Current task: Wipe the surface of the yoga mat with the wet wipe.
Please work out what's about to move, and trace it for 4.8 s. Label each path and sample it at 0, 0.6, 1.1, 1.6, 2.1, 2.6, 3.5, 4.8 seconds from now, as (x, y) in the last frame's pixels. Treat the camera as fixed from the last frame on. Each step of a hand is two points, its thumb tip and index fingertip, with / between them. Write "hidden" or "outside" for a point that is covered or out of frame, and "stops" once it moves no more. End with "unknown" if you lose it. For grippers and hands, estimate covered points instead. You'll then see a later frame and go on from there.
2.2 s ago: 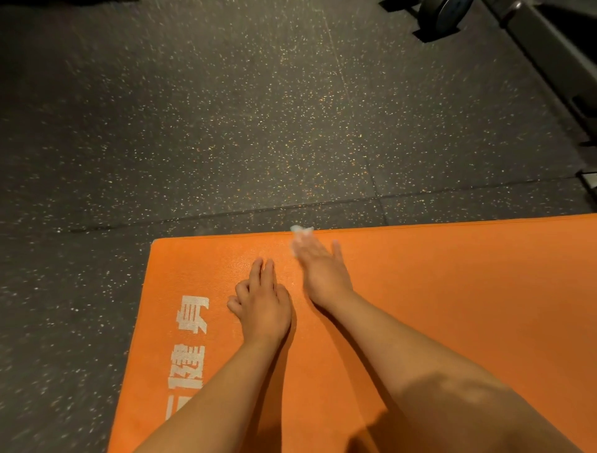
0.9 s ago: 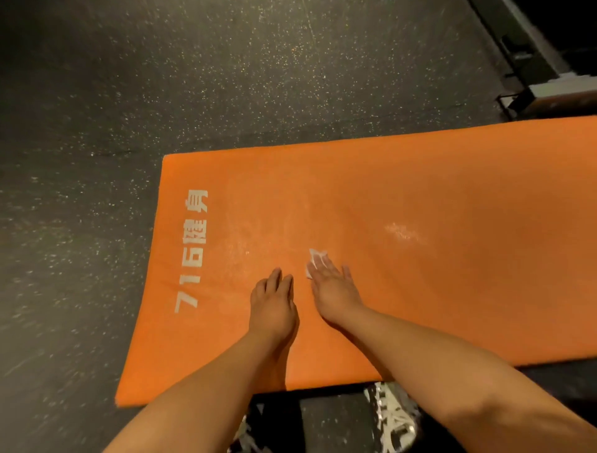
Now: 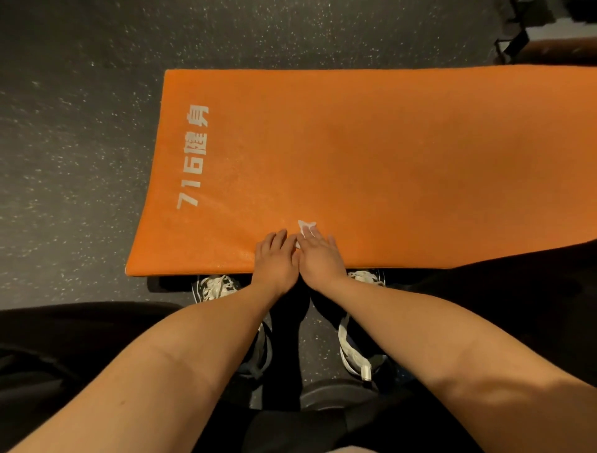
white wet wipe: (307, 231) (319, 235) (294, 206) (264, 220) (275, 219) (277, 214) (318, 223) (319, 222)
left hand: (295, 250)/(293, 233) (307, 263)/(308, 245) (273, 223)/(276, 215) (251, 226)/(244, 206) (278, 232)/(279, 211) (281, 227)/(281, 207) (320, 242)/(326, 221) (328, 239)/(337, 231)
right hand: (301, 250)/(298, 231) (312, 255)/(310, 233) (287, 214)/(289, 206) (280, 222)/(275, 209) (297, 229)/(297, 212) (310, 233)/(310, 218) (332, 237)/(335, 218) (349, 234)/(344, 216)

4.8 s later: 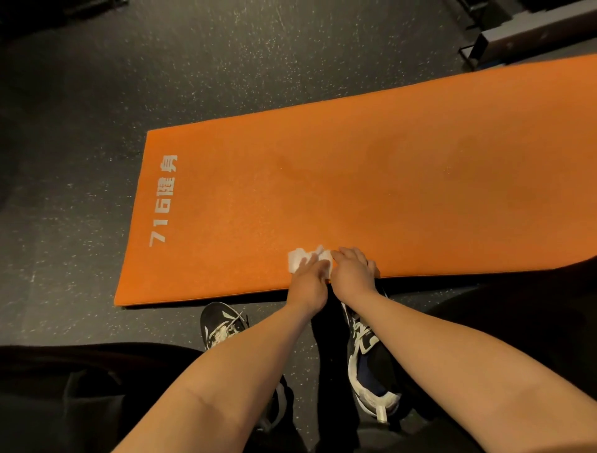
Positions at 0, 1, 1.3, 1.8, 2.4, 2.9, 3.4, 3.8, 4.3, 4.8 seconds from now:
white wet wipe: (309, 259) (303, 239) (277, 240) (290, 256) (315, 266) (323, 254) (318, 260) (324, 262) (326, 257) (324, 247)
left hand: (320, 274)/(329, 263) (314, 255)/(317, 236) (288, 251)/(285, 230) (302, 270)/(301, 250) (325, 290)/(331, 261) (314, 247)/(319, 249) (300, 251)/(295, 244) (313, 258)/(313, 245) (311, 255)/(316, 247) (306, 241)/(313, 252)
right hand: (339, 265)/(333, 247) (323, 250)/(324, 235) (323, 254)/(325, 240) (342, 265)/(340, 245) (341, 282)/(335, 259) (327, 264)/(325, 254) (334, 258)/(341, 245) (332, 258)/(334, 241) (344, 257)/(332, 243) (337, 242)/(341, 238)

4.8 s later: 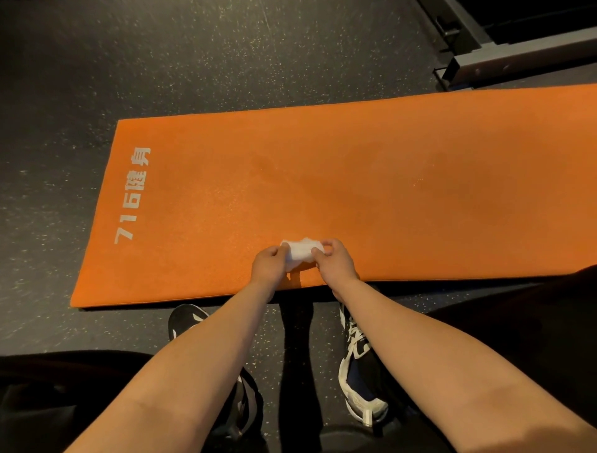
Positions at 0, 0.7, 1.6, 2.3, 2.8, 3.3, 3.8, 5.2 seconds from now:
white wet wipe: (302, 251) (300, 263) (308, 226) (269, 236) (297, 239) (310, 245) (292, 260) (291, 204)
left hand: (284, 244)/(291, 256) (298, 261)/(298, 256) (263, 253)/(256, 235) (260, 250)/(253, 232) (265, 257)/(258, 237) (278, 266)/(275, 248) (282, 268)/(279, 249) (262, 227)/(258, 212)
right hand: (315, 246)/(319, 243) (312, 271)/(296, 257) (307, 244)/(302, 219) (272, 249)/(261, 228) (293, 256)/(291, 231) (301, 262)/(303, 238) (290, 279)/(286, 257) (292, 220)/(288, 198)

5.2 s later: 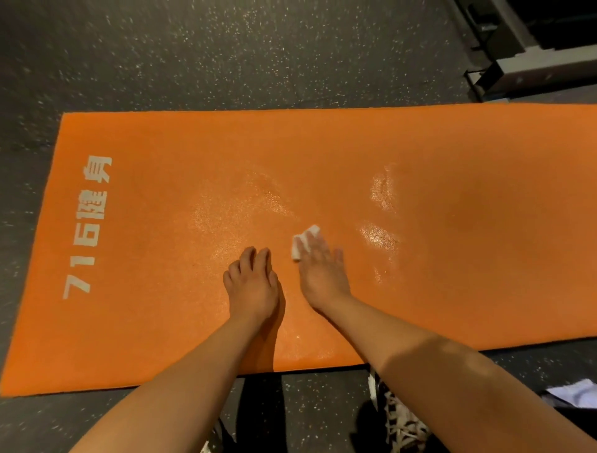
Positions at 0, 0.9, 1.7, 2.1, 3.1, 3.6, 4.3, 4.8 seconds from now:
white wet wipe: (306, 242) (304, 227) (291, 224) (312, 209) (297, 191) (279, 190) (297, 178) (300, 176)
left hand: (270, 273)/(263, 252) (264, 257)/(257, 235) (257, 258)/(256, 239) (255, 250)/(254, 229) (251, 222)/(249, 201) (251, 218)/(249, 202) (249, 211)/(246, 191) (245, 206)/(243, 191)
right hand: (307, 263)/(302, 234) (302, 249)/(298, 219) (284, 240)/(287, 217) (304, 225)/(309, 202) (290, 212)/(295, 184) (265, 205)/(272, 185) (299, 205)/(292, 171) (284, 188)/(299, 169)

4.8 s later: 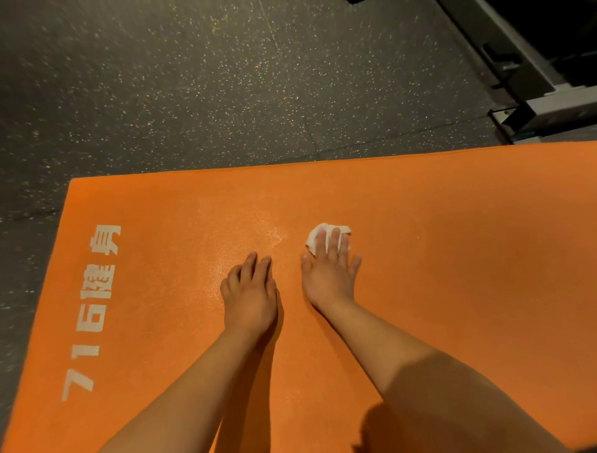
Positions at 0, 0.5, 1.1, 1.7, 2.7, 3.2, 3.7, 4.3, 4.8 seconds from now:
white wet wipe: (326, 238) (301, 223) (273, 210) (298, 175) (271, 226) (306, 324) (362, 399) (380, 424) (415, 427)
left hand: (267, 277)/(263, 258) (257, 256)/(253, 236) (258, 233)/(254, 212) (256, 212)/(250, 193) (264, 248)/(258, 225) (299, 351)/(296, 322) (331, 439)/(323, 403) outside/(349, 424) outside
right hand: (309, 253)/(324, 230) (290, 242)/(295, 215) (264, 228)/(263, 206) (290, 190)/(292, 169) (268, 248)/(268, 243) (310, 352)/(299, 330) (363, 436)/(352, 399) outside/(371, 412) outside/(398, 414)

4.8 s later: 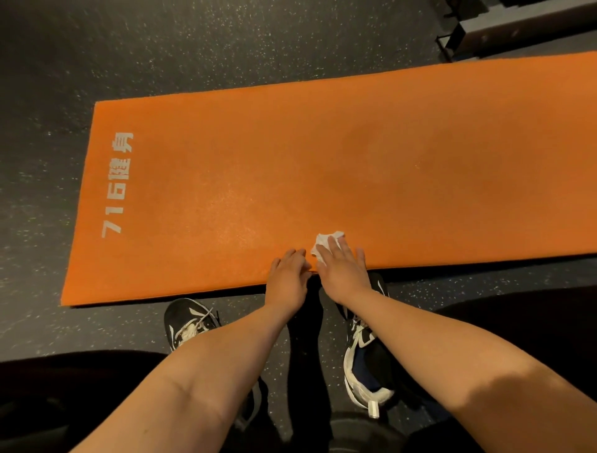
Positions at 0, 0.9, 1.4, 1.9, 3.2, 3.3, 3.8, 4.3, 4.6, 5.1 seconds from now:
white wet wipe: (328, 246) (298, 244) (291, 244) (306, 250) (300, 237) (322, 242) (322, 245) (319, 247) (295, 237) (297, 231)
left hand: (305, 272)/(307, 264) (287, 258)/(291, 257) (287, 259)/(284, 243) (302, 264)/(302, 246) (297, 242)/(289, 225) (315, 250)/(314, 230) (320, 252)/(312, 233) (319, 254)/(309, 234) (295, 244)/(281, 229) (298, 238)/(282, 222)
right hand: (321, 259)/(321, 243) (293, 258)/(290, 247) (320, 264)/(314, 242) (325, 264)/(322, 248) (330, 248)/(334, 228) (333, 248)/(337, 225) (340, 249)/(338, 234) (340, 251)/(339, 235) (340, 251)/(342, 235) (347, 250)/(348, 240)

